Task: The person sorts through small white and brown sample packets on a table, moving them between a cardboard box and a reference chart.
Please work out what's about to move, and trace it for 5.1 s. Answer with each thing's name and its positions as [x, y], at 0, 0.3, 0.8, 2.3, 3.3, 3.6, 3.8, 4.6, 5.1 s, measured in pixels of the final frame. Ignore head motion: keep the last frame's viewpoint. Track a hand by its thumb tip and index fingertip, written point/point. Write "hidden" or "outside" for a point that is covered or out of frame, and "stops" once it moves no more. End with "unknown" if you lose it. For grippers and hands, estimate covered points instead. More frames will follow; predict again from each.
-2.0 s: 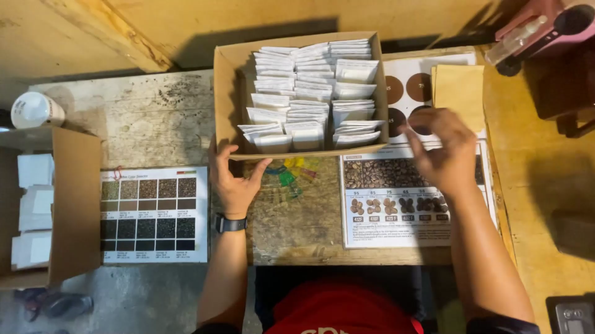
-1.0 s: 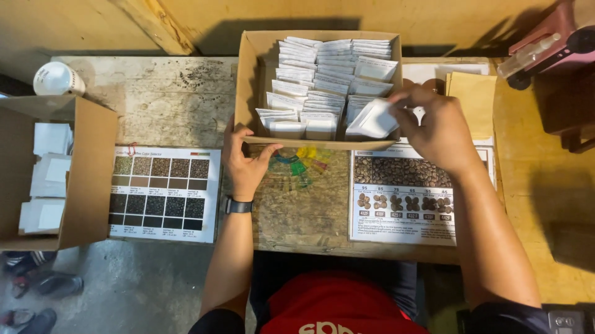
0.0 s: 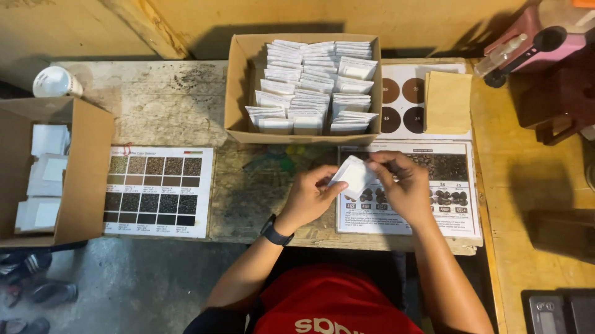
small white sample packet: [352, 176] [351, 178] [349, 175] [376, 166] [359, 167] [355, 165] [363, 177] [373, 165] [373, 173]
brown paper envelope: [449, 102] [449, 102] [446, 103] [401, 166] stops
left hand: [349, 185]/[343, 170] [347, 186]/[337, 170] [338, 186]/[338, 172] [369, 180]/[365, 173] [377, 186]/[371, 166] [360, 174]/[358, 158] [367, 183]/[363, 183] [376, 179]/[368, 170] [372, 174]/[361, 180]
right hand: [368, 165]/[371, 159] [443, 130]/[444, 111] [455, 125]/[441, 118] [379, 180]/[376, 187] [371, 179]/[367, 180] [374, 182]/[382, 174] [379, 181]/[379, 175] [374, 180]/[378, 171] [375, 182]/[376, 186]

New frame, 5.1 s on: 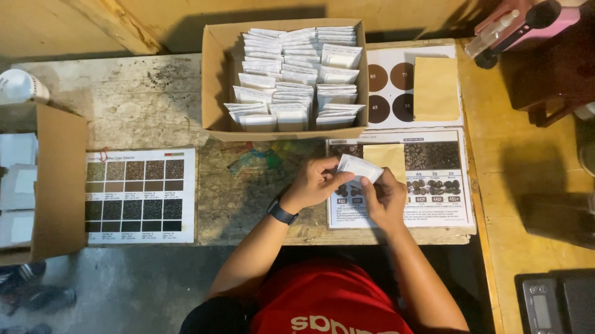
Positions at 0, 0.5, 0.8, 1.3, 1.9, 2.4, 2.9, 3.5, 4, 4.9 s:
small white sample packet: [360, 170] [414, 166] [442, 174] [429, 182] [426, 200] [409, 200] [409, 201] [415, 200] [412, 202] [387, 213]
brown paper envelope: [386, 161] [386, 161] [386, 161] [394, 171] [380, 150] [382, 153] [385, 157] [388, 155] [394, 154] [377, 166]
left hand: [358, 172]/[347, 178] [357, 175]/[354, 167] [382, 200]/[382, 193] [383, 196]/[382, 197] [381, 177]/[382, 176] [385, 182]/[385, 184] [386, 185]/[387, 188] [393, 187]/[391, 189] [394, 186]/[390, 191] [375, 172]/[385, 152]
right hand: [363, 178]/[364, 182] [423, 168]/[417, 174] [446, 175]/[448, 182] [430, 195]/[443, 194] [426, 204]/[438, 188] [409, 200]/[414, 193] [408, 199]/[414, 190] [409, 197]/[439, 179] [405, 195]/[413, 198] [391, 217]/[388, 216]

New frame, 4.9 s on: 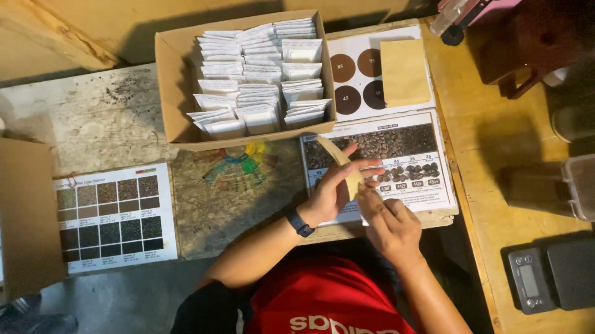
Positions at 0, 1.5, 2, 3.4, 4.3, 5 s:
small white sample packet: [365, 206] [384, 200] [399, 185] [400, 183] stops
brown paper envelope: [342, 164] [341, 158] [358, 153] [358, 155] [358, 154] [360, 145]
left hand: [349, 166]/[358, 143] [371, 183]/[359, 155] [380, 181]/[370, 165] [383, 182]/[374, 169] [386, 180]/[374, 172] [381, 183]/[370, 170]
right hand: [370, 210]/[366, 209] [375, 190]/[383, 193] [386, 178]/[397, 182] [392, 175]/[403, 182] [396, 175]/[401, 179] [388, 178]/[396, 179]

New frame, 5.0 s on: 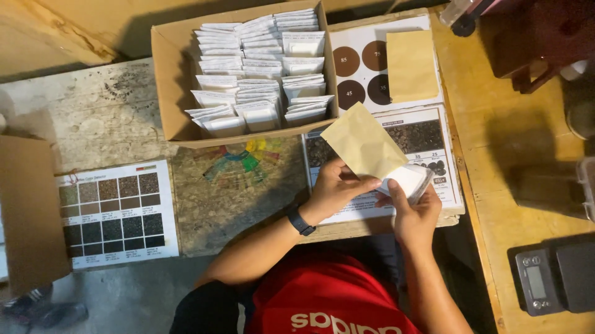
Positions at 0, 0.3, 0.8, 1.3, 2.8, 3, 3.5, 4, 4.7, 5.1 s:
small white sample packet: [407, 182] [412, 182] [404, 185] [400, 191] [389, 208] [394, 206] [397, 207] [394, 205] [389, 197] [386, 196]
left hand: [384, 184]/[373, 170] [385, 184]/[376, 168] [375, 181]/[368, 173] [370, 186]/[364, 173] [382, 184]/[376, 170] [381, 180]/[373, 168] [381, 182]/[373, 168] [383, 186]/[377, 175] [381, 185]/[374, 171] [374, 179]/[369, 173]
right hand: [391, 178]/[399, 179] [385, 178]/[398, 174] [384, 182]/[395, 180] [383, 191]/[390, 184] [385, 212]/[388, 214] [391, 211]/[394, 209] [397, 211]/[396, 205] [396, 208]/[393, 198] [386, 196]/[385, 204] [392, 191]/[385, 203]

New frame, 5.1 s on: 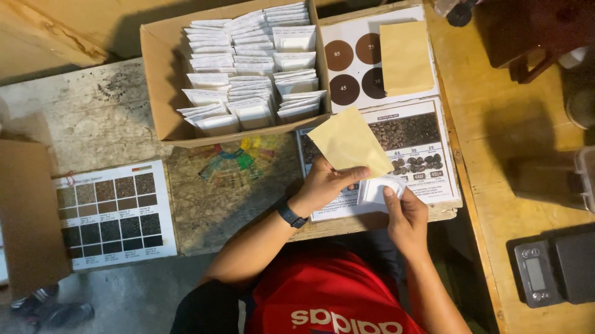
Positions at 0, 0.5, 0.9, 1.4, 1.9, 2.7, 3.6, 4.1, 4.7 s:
small white sample packet: [381, 191] [381, 193] [373, 197] [378, 197] [381, 196] [383, 191] [396, 189] [385, 196] [371, 205]
brown paper envelope: [350, 145] [349, 142] [354, 146] [352, 145] [352, 147] [351, 146] [368, 147] [330, 157] [326, 162]
left hand: [368, 174]/[364, 168] [373, 168]/[368, 163] [374, 172]/[370, 163] [374, 175]/[370, 162] [375, 177]/[371, 164] [373, 179]/[370, 171] [378, 181]/[363, 142] [345, 148]/[366, 148] [345, 159]/[354, 153]
right hand: [387, 185]/[380, 197] [387, 182]/[381, 198] [374, 181]/[374, 202] [394, 182]/[388, 181] [393, 179]/[394, 175] [391, 176]/[395, 174] [397, 177]/[401, 183] [362, 190]/[361, 201] [367, 194]/[365, 203]

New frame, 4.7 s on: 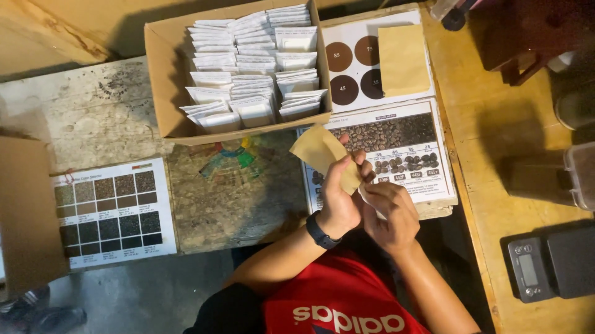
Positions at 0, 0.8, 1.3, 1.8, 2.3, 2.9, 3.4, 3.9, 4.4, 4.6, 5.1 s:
brown paper envelope: [326, 157] [327, 162] [331, 165] [332, 167] [330, 165] [337, 170] [357, 181] [362, 186] stops
left hand: [345, 154]/[354, 149] [350, 167]/[348, 137] [343, 163]/[349, 145] [346, 161]/[351, 149] [349, 160]/[348, 148] [341, 164]/[358, 161] [357, 197]/[361, 171] [359, 189]/[366, 188] stops
right hand: [366, 188]/[365, 197] [363, 187]/[364, 201] [365, 187]/[368, 203] [360, 192]/[361, 204] [357, 192]/[357, 197] [368, 185]/[367, 192] [370, 190]/[368, 192] [379, 193]/[371, 192] [379, 193]/[375, 195] [377, 192]/[374, 196] [372, 194]/[373, 196]

